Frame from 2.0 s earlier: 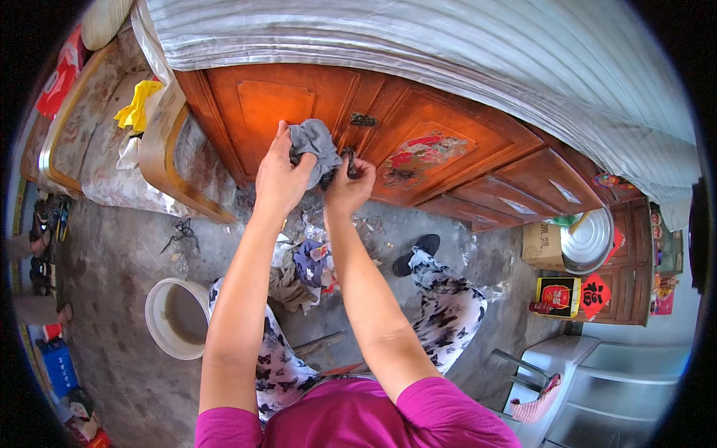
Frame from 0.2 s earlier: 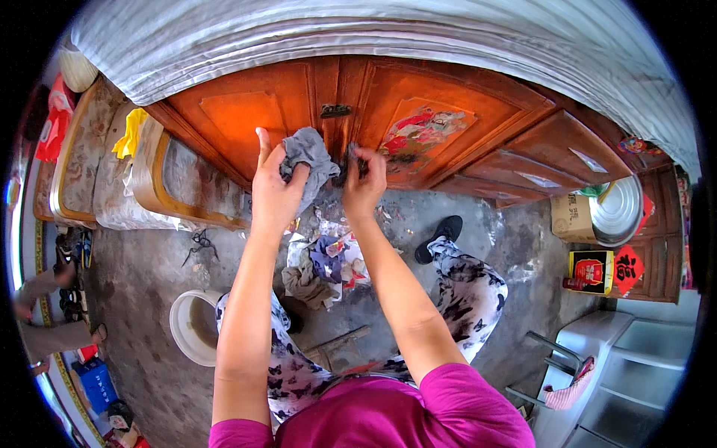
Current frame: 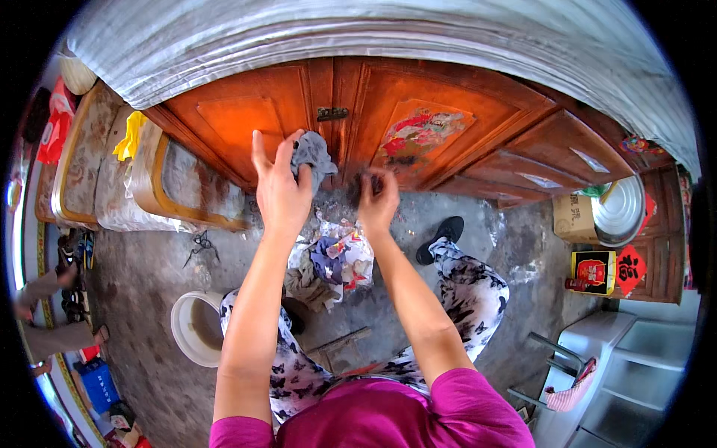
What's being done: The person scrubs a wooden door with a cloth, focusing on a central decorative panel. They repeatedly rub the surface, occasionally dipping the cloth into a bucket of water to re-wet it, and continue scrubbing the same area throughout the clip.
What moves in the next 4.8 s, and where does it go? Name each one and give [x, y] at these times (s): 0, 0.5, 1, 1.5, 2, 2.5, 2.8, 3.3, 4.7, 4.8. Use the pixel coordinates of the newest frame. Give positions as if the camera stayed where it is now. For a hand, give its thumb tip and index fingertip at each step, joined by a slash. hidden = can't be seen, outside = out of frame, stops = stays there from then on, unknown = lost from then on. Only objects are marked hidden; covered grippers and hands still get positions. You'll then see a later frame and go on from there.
steel wool scrubber: [369, 185] [367, 184] [387, 157] [404, 138] [443, 126] [438, 135] [447, 135] [442, 134] [452, 134] [428, 127]
right hand: [359, 172]/[364, 168] [363, 174]/[369, 169] [402, 158]/[387, 145] [418, 140]/[406, 130] [435, 136]/[431, 118] [444, 139]/[442, 126] [447, 136]/[450, 124] [441, 135]/[444, 121] [446, 129]/[448, 121] [430, 131]/[428, 118]

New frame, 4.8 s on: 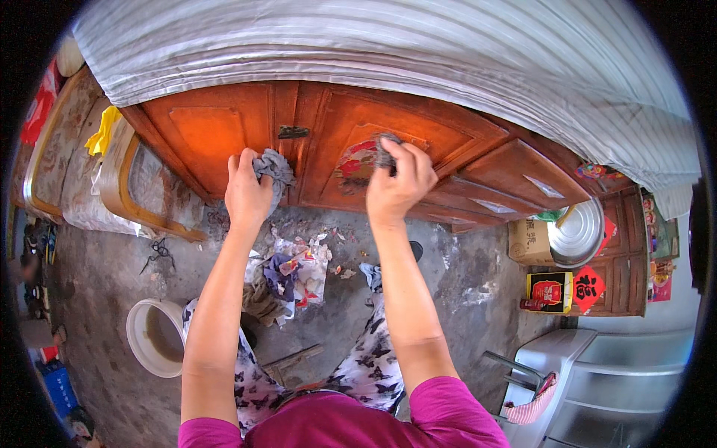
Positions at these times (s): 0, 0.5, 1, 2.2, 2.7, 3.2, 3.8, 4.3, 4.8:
steel wool scrubber: [387, 153] [359, 145] [351, 157] [400, 174] [401, 174] [396, 179] [397, 175] [414, 162] [384, 167]
right hand: [389, 157]/[387, 145] [375, 156]/[365, 140] [369, 166]/[360, 151] [400, 170]/[404, 161] [402, 179]/[400, 163] [399, 180]/[397, 167] [402, 175]/[401, 163] [402, 161]/[409, 154] [388, 170]/[386, 158]

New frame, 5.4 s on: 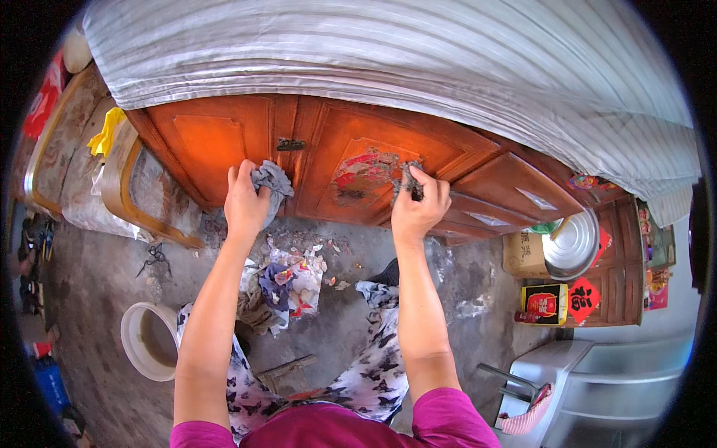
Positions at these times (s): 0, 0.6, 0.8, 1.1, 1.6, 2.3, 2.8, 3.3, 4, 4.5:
steel wool scrubber: [411, 179] [366, 161] [408, 173] [388, 166] [418, 174] [400, 171] [390, 167] [371, 201] [350, 218] [346, 220]
right hand: [405, 179]/[408, 170] [380, 170]/[370, 159] [405, 174]/[399, 163] [402, 176]/[389, 161] [420, 179]/[408, 166] [412, 178]/[398, 164] [397, 175]/[386, 164] [376, 199]/[385, 199] [363, 212]/[367, 216] [355, 210]/[359, 215]

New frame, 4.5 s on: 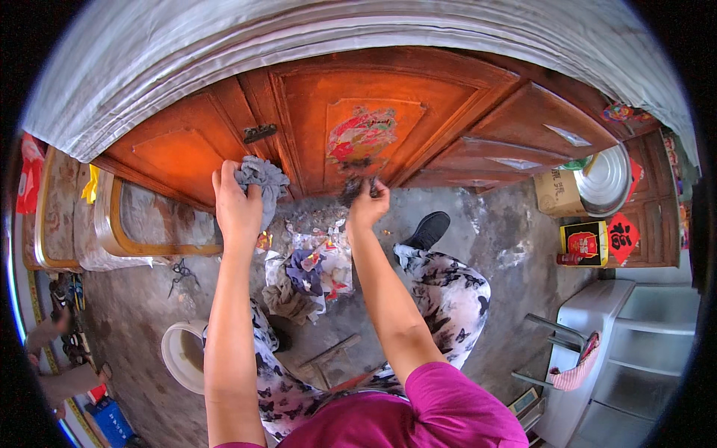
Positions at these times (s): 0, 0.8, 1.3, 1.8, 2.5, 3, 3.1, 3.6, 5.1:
steel wool scrubber: [357, 190] [360, 189] [348, 197] [353, 184] [359, 193] [355, 178] [359, 176] [343, 182] [341, 197]
right hand: [364, 178]/[370, 181] [366, 179]/[370, 181] [356, 183]/[360, 186] [364, 175]/[369, 177] [369, 177]/[372, 180] [370, 166]/[371, 169] [370, 169]/[373, 172] [348, 174]/[354, 176] [346, 179]/[353, 179]

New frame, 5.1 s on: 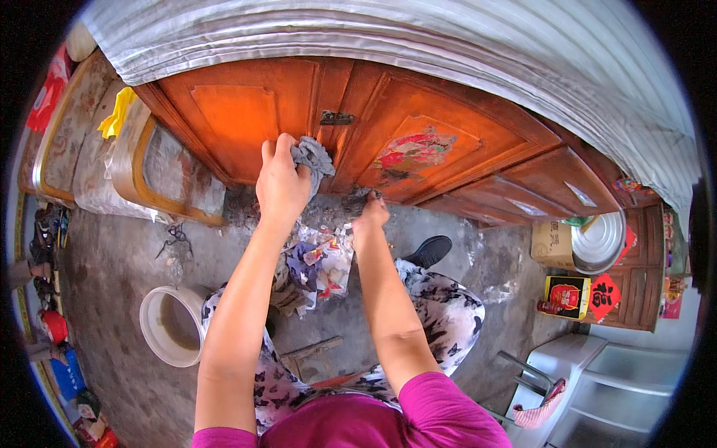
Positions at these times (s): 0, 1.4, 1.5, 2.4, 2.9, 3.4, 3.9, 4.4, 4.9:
grey cloth: [313, 159] [305, 160] [307, 160] [360, 280] [385, 267] [433, 239] [432, 231] [435, 228] [431, 223]
steel wool scrubber: [357, 202] [357, 199] [361, 196] [390, 193] [356, 210] [381, 162] [395, 151] [408, 135] [363, 170]
left hand: [293, 169]/[287, 147] [290, 170]/[283, 148] [292, 169]/[285, 148] [385, 219]/[372, 201] [355, 204]/[344, 202] [361, 171]/[376, 161] [372, 157]/[390, 144] [392, 148]/[408, 140] [380, 167]/[377, 147]
right hand: [367, 187]/[372, 187] [367, 185]/[370, 186] [372, 183]/[375, 183] [401, 192]/[402, 181] [372, 244]/[378, 209] [444, 204]/[437, 193] [448, 196]/[441, 187] [452, 190]/[448, 182] [444, 187]/[442, 177]

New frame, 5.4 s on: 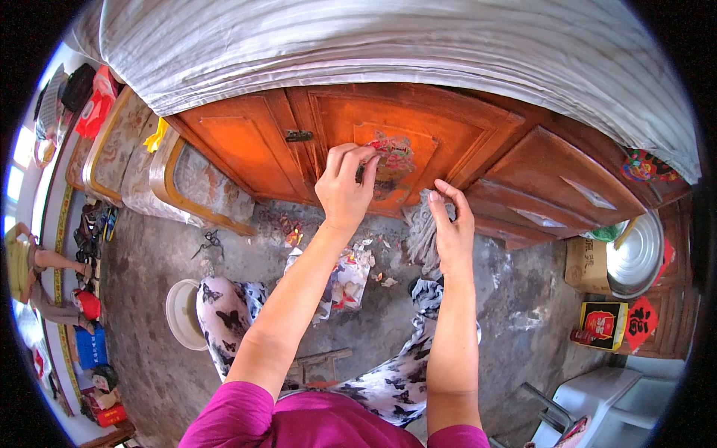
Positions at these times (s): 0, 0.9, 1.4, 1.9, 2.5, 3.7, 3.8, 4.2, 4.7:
left hand: [371, 158]/[365, 145] [370, 160]/[364, 151] [363, 153]/[356, 149] [362, 152]/[360, 153] [370, 156]/[356, 153] [378, 237]/[373, 225] [384, 220]/[372, 204] [386, 184]/[394, 177] [393, 170]/[396, 156]
right hand: [430, 195]/[438, 183] [434, 189]/[448, 176] [433, 188]/[446, 176] [432, 189]/[446, 178] [433, 188]/[446, 177] [427, 204]/[447, 170] stops

